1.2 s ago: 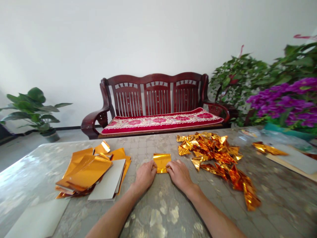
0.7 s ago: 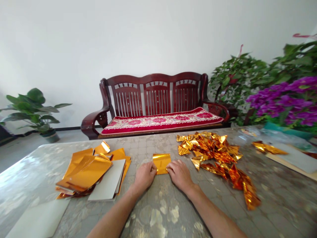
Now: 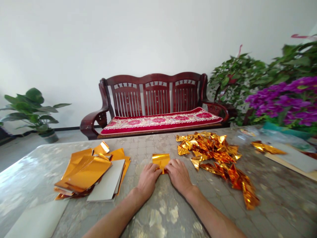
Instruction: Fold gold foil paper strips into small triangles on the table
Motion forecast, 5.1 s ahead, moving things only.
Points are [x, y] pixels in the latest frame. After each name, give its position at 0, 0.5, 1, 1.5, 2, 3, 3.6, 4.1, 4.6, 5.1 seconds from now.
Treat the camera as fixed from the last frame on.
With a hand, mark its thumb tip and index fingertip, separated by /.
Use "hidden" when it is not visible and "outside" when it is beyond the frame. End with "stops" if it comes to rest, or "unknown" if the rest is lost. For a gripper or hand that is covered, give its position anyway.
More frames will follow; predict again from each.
gold foil paper sheet with white back: [161, 164] [161, 164] [159, 168] [158, 170] [163, 171] [161, 166] stops
left hand: [159, 174]/[163, 173] [154, 181]/[160, 173] [156, 188]/[160, 186] [161, 190]/[164, 190] [161, 168]/[166, 168] [159, 174]/[159, 177] [155, 172]/[154, 177] [155, 172]/[151, 174] [158, 174]/[159, 171] [159, 182]/[162, 179]
right hand: [167, 169]/[166, 170] [169, 174]/[167, 175] [173, 169]/[170, 170] [170, 169]/[168, 165] [168, 167]/[165, 161] [166, 173]/[166, 176] [166, 170]/[167, 172] [167, 170]/[168, 171] [168, 170]/[168, 166] [165, 170]/[165, 160]

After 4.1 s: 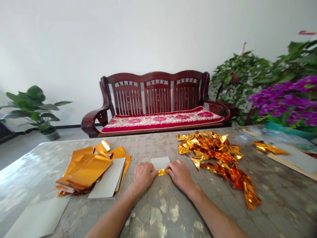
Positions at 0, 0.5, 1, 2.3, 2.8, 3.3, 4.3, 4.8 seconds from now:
left hand: [156, 170]/[152, 173] [159, 172]/[160, 170] [160, 180]/[163, 177] [155, 166]/[158, 159] [155, 168]/[160, 162] [159, 172]/[162, 166] [156, 171]/[160, 168] [155, 170]/[157, 166]
right hand: [167, 169]/[169, 170] [169, 169]/[168, 165] [166, 168]/[166, 159] [168, 174]/[165, 171] [164, 174]/[164, 171] [166, 173]/[163, 166] [167, 170]/[159, 165] [168, 169]/[159, 164]

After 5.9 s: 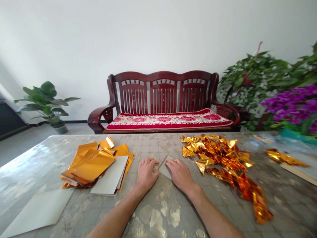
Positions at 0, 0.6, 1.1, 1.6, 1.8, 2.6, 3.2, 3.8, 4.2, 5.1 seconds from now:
left hand: [154, 169]/[159, 163] [165, 178]/[169, 170] [166, 181]/[168, 170] [164, 166]/[164, 169] [162, 163]/[161, 169] [162, 164]/[161, 166] [161, 162]/[159, 165] [159, 163]/[159, 164] [162, 164]/[161, 161] [162, 162]/[162, 163]
right hand: [172, 167]/[166, 166] [173, 176]/[171, 172] [175, 173]/[172, 174] [174, 170]/[173, 168] [175, 165]/[176, 169] [177, 165]/[176, 168] [177, 165]/[176, 167] [176, 164]/[176, 167] [176, 164]/[176, 166] [177, 161]/[176, 165]

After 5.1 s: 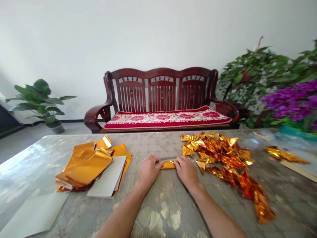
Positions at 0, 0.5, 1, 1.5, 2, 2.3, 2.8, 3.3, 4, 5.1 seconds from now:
left hand: [162, 162]/[161, 162] [159, 162]/[159, 164] [159, 161]/[158, 164] [160, 161]/[158, 161] [173, 176]/[176, 168] [174, 183]/[173, 166] [174, 184]/[172, 167] [172, 184]/[170, 168] [164, 176]/[166, 170] [160, 167]/[164, 168]
right hand: [176, 161]/[176, 164] [176, 160]/[176, 163] [176, 161]/[177, 162] [176, 161]/[177, 162] [176, 161]/[176, 161] [177, 160]/[178, 161] [178, 161]/[179, 160] [175, 163]/[178, 162] [169, 168]/[170, 171] [172, 166]/[171, 169]

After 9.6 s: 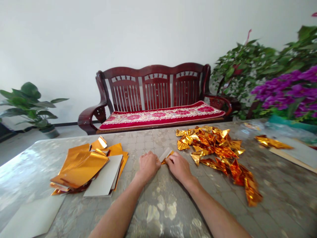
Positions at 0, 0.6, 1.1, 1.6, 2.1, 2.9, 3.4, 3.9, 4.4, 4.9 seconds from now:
gold foil paper sheet with white back: [164, 158] [164, 158] [165, 158] [165, 158] [166, 158] [168, 162] [168, 162] [170, 163] [169, 166] [168, 167]
left hand: [156, 160]/[155, 162] [156, 160]/[156, 162] [157, 160]/[156, 162] [159, 161]/[158, 160] [163, 168]/[164, 168] [166, 171]/[164, 173] [168, 168]/[167, 169] [166, 169]/[170, 162] [167, 168]/[170, 163] [164, 163]/[164, 158]
right hand: [167, 159]/[168, 163] [169, 157]/[169, 160] [169, 158]/[169, 159] [169, 159]/[171, 160] [170, 158]/[171, 158] [176, 155]/[176, 156] [172, 157]/[173, 155] [172, 157]/[173, 158] [171, 158]/[170, 159] [172, 158]/[169, 159]

